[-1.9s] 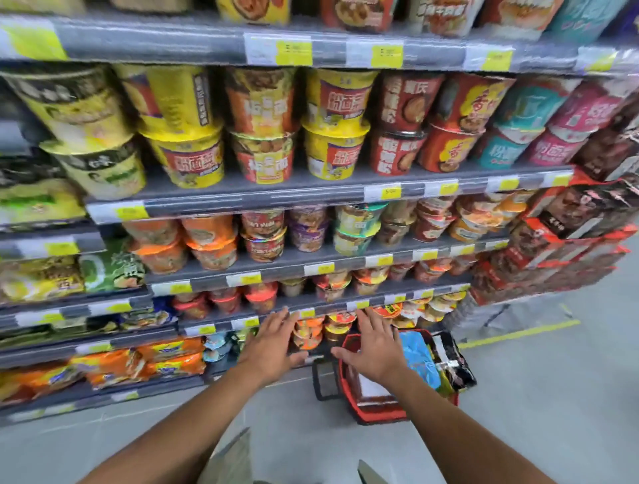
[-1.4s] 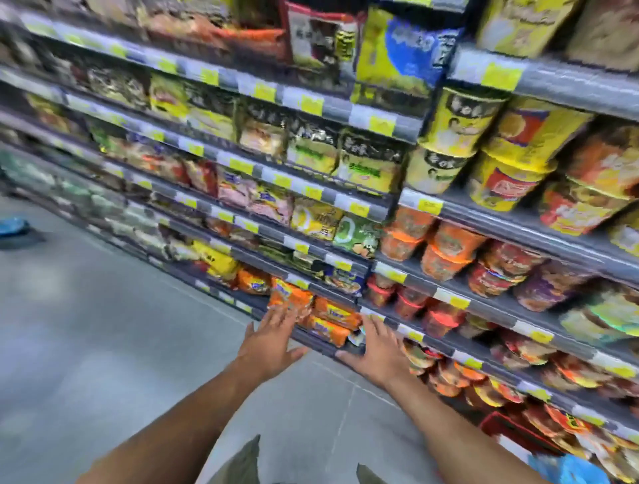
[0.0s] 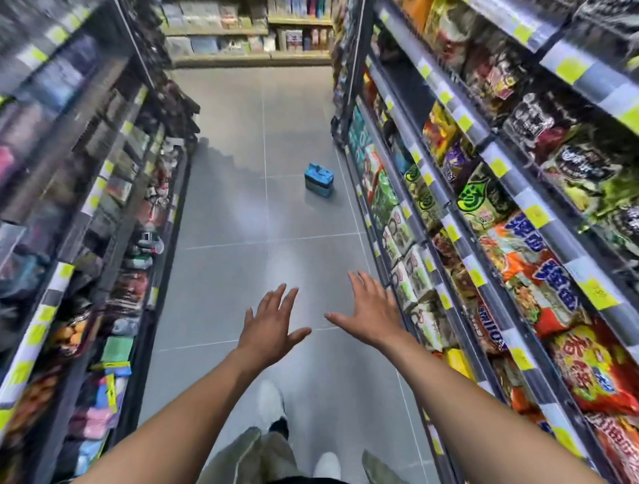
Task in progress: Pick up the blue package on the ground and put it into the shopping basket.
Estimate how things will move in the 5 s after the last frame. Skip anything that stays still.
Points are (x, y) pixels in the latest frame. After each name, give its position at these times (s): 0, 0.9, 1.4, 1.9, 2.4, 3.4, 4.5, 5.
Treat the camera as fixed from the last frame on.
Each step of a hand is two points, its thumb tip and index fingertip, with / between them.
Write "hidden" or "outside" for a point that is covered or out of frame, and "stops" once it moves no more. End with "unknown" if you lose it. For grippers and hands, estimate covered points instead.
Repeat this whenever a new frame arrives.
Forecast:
blue noodle multipack: (318, 180) (318, 180) (318, 180) (318, 180) (318, 180) (318, 180) (312, 155) (324, 123)
left hand: (307, 324)/(291, 284) (280, 163)/(272, 142) (287, 114)/(280, 100) (283, 89)/(284, 76) (295, 80)/(296, 77) (313, 122)/(308, 133) (308, 134)/(307, 142) unknown
right hand: (326, 308)/(352, 267) (298, 159)/(318, 143) (303, 114)/(319, 104) (302, 91)/(316, 82) (314, 85)/(326, 84) (336, 135)/(333, 148) (332, 142)/(324, 146) unknown

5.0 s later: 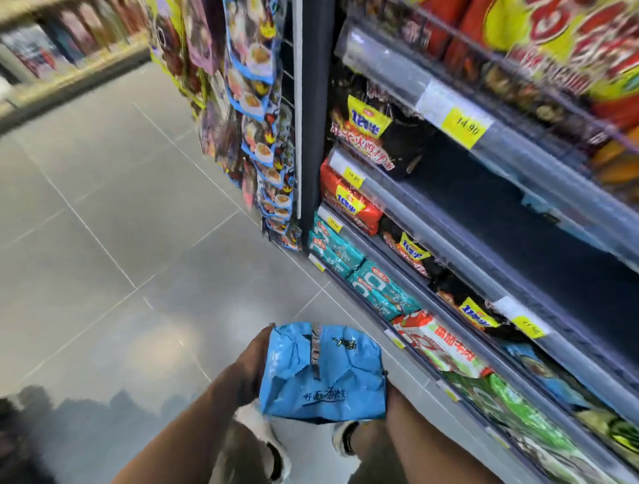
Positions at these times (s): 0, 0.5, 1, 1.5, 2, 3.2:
blue noodle multipack: (345, 356) (408, 334) (463, 335) outside outside outside

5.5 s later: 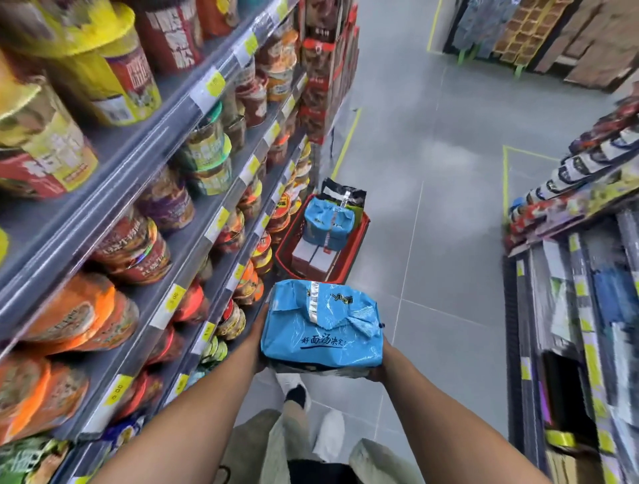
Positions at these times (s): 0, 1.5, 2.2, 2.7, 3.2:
blue noodle multipack: (323, 327) (325, 221) (318, 232) stops
left hand: (276, 313)/(291, 320) (306, 209)/(314, 220) (307, 225)/(297, 227) (314, 209)/(307, 207) (305, 216)/(306, 229)
right hand: (356, 322)/(344, 338) (346, 217)/(340, 224) (336, 240)/(338, 238) (342, 216)/(350, 216) (338, 224)/(339, 232)

